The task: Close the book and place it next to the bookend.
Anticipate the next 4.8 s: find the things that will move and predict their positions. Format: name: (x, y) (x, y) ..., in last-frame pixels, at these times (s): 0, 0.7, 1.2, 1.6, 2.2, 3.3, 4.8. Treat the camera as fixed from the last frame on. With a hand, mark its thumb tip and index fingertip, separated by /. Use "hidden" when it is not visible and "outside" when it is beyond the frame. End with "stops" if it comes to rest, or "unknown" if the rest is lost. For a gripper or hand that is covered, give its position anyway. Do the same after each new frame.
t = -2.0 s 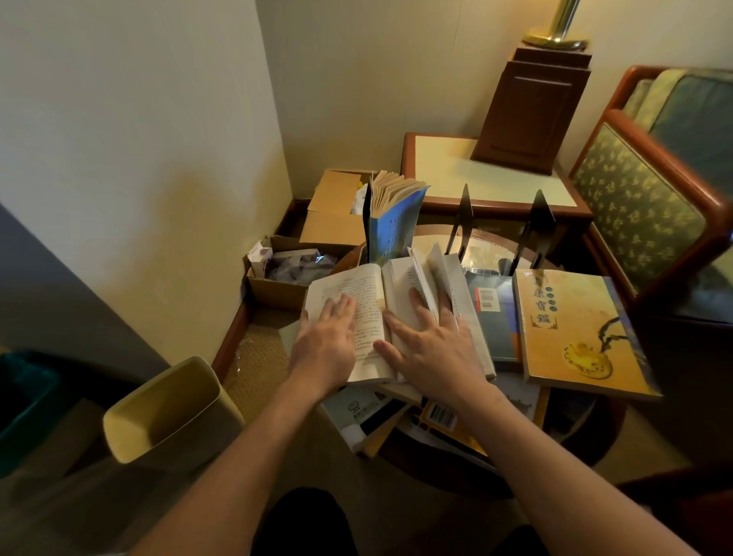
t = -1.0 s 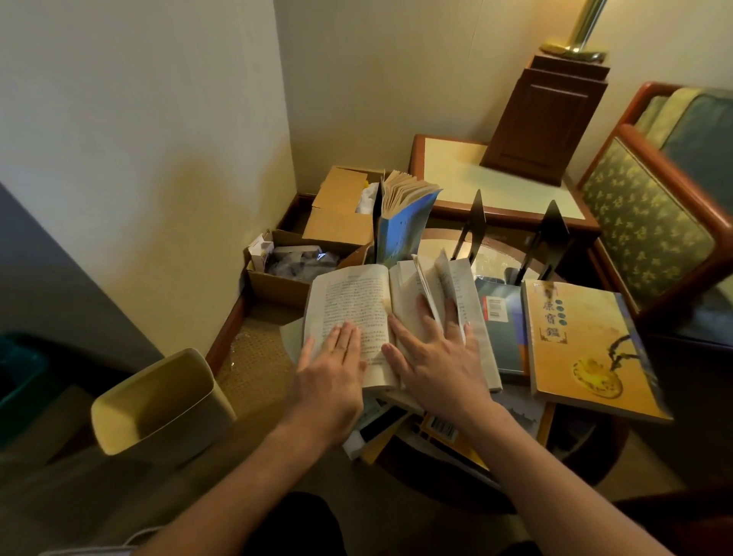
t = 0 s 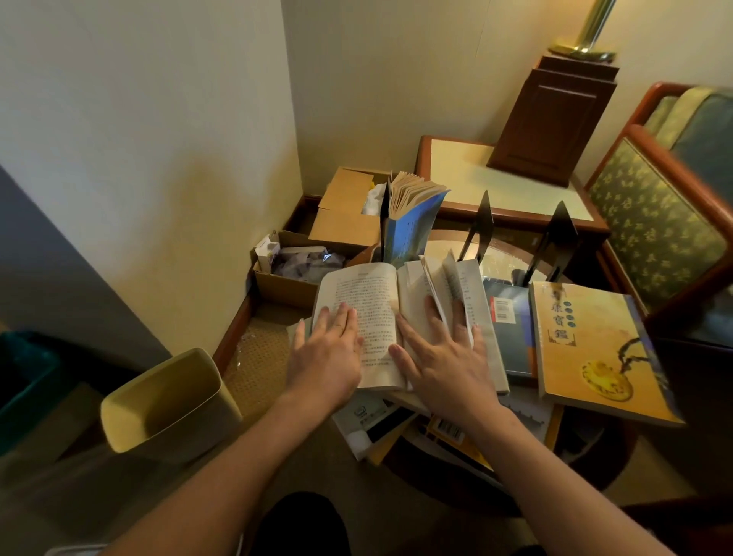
left hand: (360, 335)/(352, 301) (370, 333)/(329, 308) (374, 334)/(320, 301) (361, 309)/(331, 281) (375, 333)/(327, 302) (360, 313)/(360, 286) (366, 295)/(363, 272)
right hand: (394, 346)/(400, 305) (405, 345)/(435, 278) (461, 328)/(452, 338) (380, 324)/(396, 291) (386, 338)/(381, 302) (383, 328)/(379, 294) (383, 326)/(381, 294)

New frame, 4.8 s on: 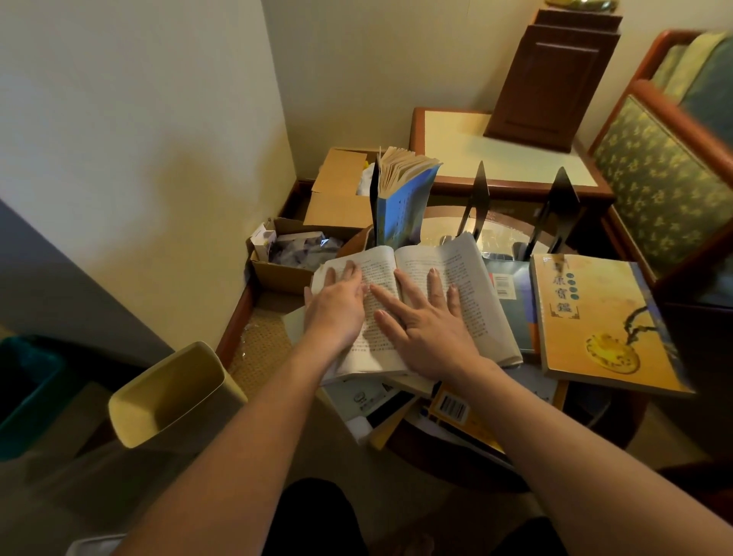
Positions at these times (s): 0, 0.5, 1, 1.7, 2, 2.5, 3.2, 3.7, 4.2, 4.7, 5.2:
gray paperback book: (401, 307) (400, 310) (403, 320) (402, 325) (404, 326) (404, 319) (406, 324) (408, 322) (403, 326) stops
left hand: (359, 280)/(355, 256) (361, 312)/(334, 282) (360, 336)/(315, 297) (350, 340)/(314, 288) (353, 337)/(308, 283) (346, 310)/(333, 301) (365, 312)/(362, 281) (370, 331)/(363, 292) (336, 298)/(325, 272) (322, 276)/(316, 274) (363, 313)/(365, 283)
right hand: (377, 312)/(373, 278) (376, 315)/(372, 280) (376, 333)/(374, 294) (468, 322)/(500, 273) (454, 316)/(464, 264) (375, 349)/(372, 319) (379, 335)/(375, 292) (379, 334)/(377, 293) (377, 337)/(374, 295) stops

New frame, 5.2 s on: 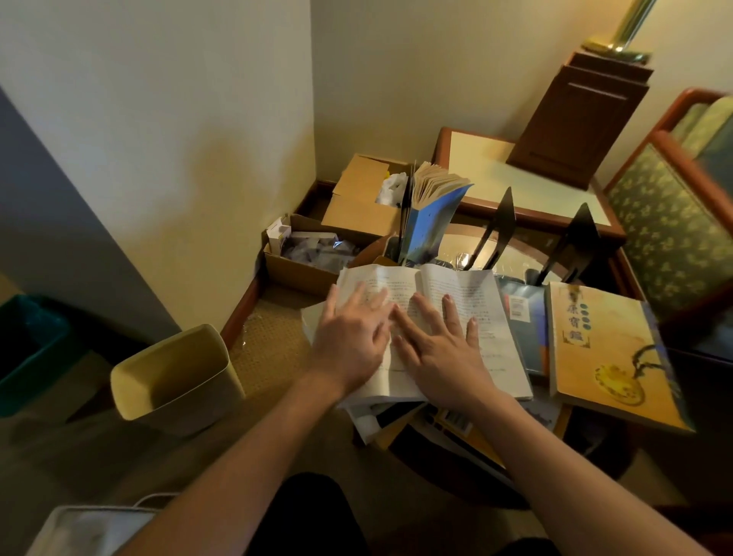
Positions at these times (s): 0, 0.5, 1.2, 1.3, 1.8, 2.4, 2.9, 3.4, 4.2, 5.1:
gray paperback book: (420, 331) (421, 333) (419, 337) (417, 337) (414, 344) (485, 345) (487, 354) (549, 346) (629, 419) (548, 399)
left hand: (387, 315)/(392, 287) (386, 308)/(378, 277) (387, 345)/(351, 295) (383, 346)/(348, 294) (370, 333)/(358, 280) (488, 327)/(491, 350) (467, 345)/(439, 310) (564, 331)/(519, 260) (660, 370)/(627, 283) (533, 347)/(501, 295)
right hand: (395, 339)/(396, 298) (395, 339)/(395, 299) (458, 361)/(478, 327) (463, 360)/(487, 325) (473, 356)/(497, 300) (507, 312)/(522, 277) (523, 371)/(553, 311) (599, 324)/(622, 263) (725, 335)/(690, 299) (623, 388)/(611, 325)

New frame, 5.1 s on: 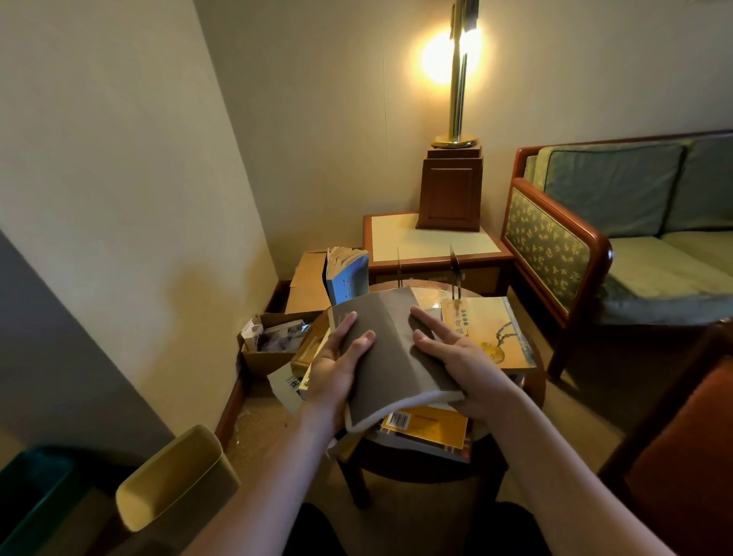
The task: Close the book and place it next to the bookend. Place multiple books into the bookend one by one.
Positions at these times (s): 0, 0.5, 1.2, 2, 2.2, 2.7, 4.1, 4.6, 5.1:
gray paperback book: (389, 358) (397, 393) (355, 313) (341, 281) (343, 289) (357, 294) (361, 289) stops
left hand: (370, 331)/(355, 310) (346, 341)/(358, 332) (354, 268)/(360, 253) (344, 250)/(348, 238) (343, 257)/(348, 248) (355, 282)/(359, 271) (441, 340)/(432, 318) (475, 358)/(457, 335) (461, 356)/(458, 334)
right hand: (413, 335)/(409, 308) (426, 350)/(405, 324) (422, 317)/(418, 295) (440, 323)/(446, 298) (441, 323)/(447, 297) (442, 322)/(446, 298) (467, 341)/(476, 319) (502, 351)/(516, 324) (483, 351)/(488, 326)

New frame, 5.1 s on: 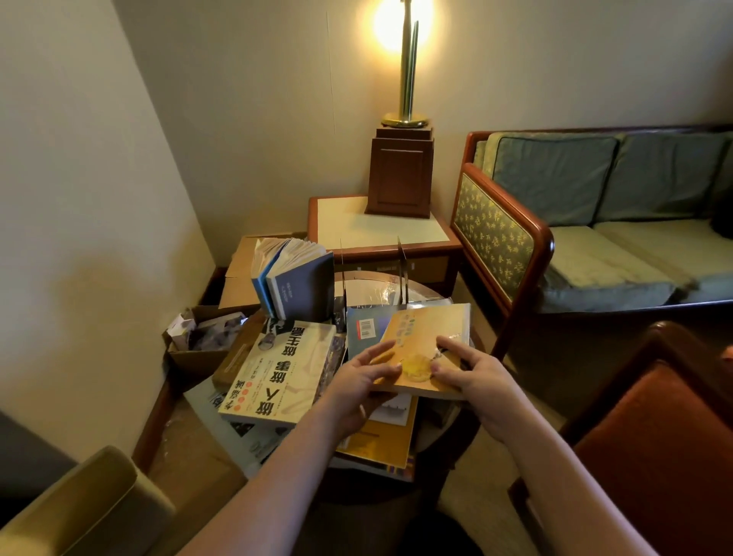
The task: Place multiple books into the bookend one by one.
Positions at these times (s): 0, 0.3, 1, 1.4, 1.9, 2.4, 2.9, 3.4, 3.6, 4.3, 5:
yellow book with pocket watch picture: (424, 350) (386, 369) (341, 371) (345, 319) (314, 265) (290, 269) (281, 275) (286, 275) (297, 278) stops
left hand: (404, 371)/(402, 344) (361, 381)/(378, 336) (307, 368)/(324, 343) (288, 363)/(286, 334) (291, 354)/(286, 329) (289, 359)/(283, 332) (288, 358)/(284, 332) (289, 358)/(282, 332) (288, 358)/(282, 332) (263, 396)/(250, 371) (265, 398)/(264, 376)
right hand: (428, 366)/(434, 334) (430, 353)/(433, 312) (377, 355)/(364, 307) (370, 302)/(361, 266) (331, 251)/(324, 219) (296, 262)/(281, 238) (270, 259)/(271, 247) (282, 265)/(289, 249) (286, 275)/(298, 259) (284, 382)/(291, 354) (291, 401)/(295, 382)

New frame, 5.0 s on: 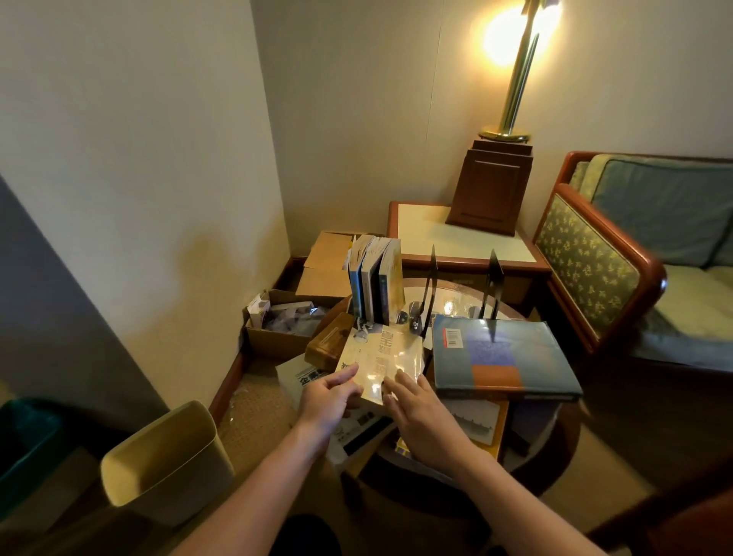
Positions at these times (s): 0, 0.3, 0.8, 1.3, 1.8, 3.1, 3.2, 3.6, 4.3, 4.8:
yellow book with pocket watch picture: (391, 282) (391, 282) (391, 282) (391, 282) (391, 282) (407, 273) (400, 277) (386, 275) (371, 248) (374, 249)
cream book with large black Chinese title: (381, 361) (381, 364) (384, 329) (435, 336) (432, 343) (467, 296) (459, 292) (419, 265) (384, 282) (384, 281)
left hand: (360, 387)/(359, 366) (352, 368)/(359, 349) (375, 306)/(361, 271) (415, 348)/(415, 313) (375, 348)/(365, 320) (408, 286)/(411, 258) (396, 285)/(398, 254) (380, 289)/(382, 249) (375, 286)/(373, 243) (363, 300)/(369, 257)
right hand: (386, 395)/(386, 377) (373, 413)/(373, 358) (396, 337)/(396, 285) (465, 317)/(460, 290) (464, 314)/(467, 284) (491, 273)/(485, 244) (483, 270)/(476, 241) (436, 244)/(429, 218) (381, 261)/(373, 249) (395, 280)/(393, 267)

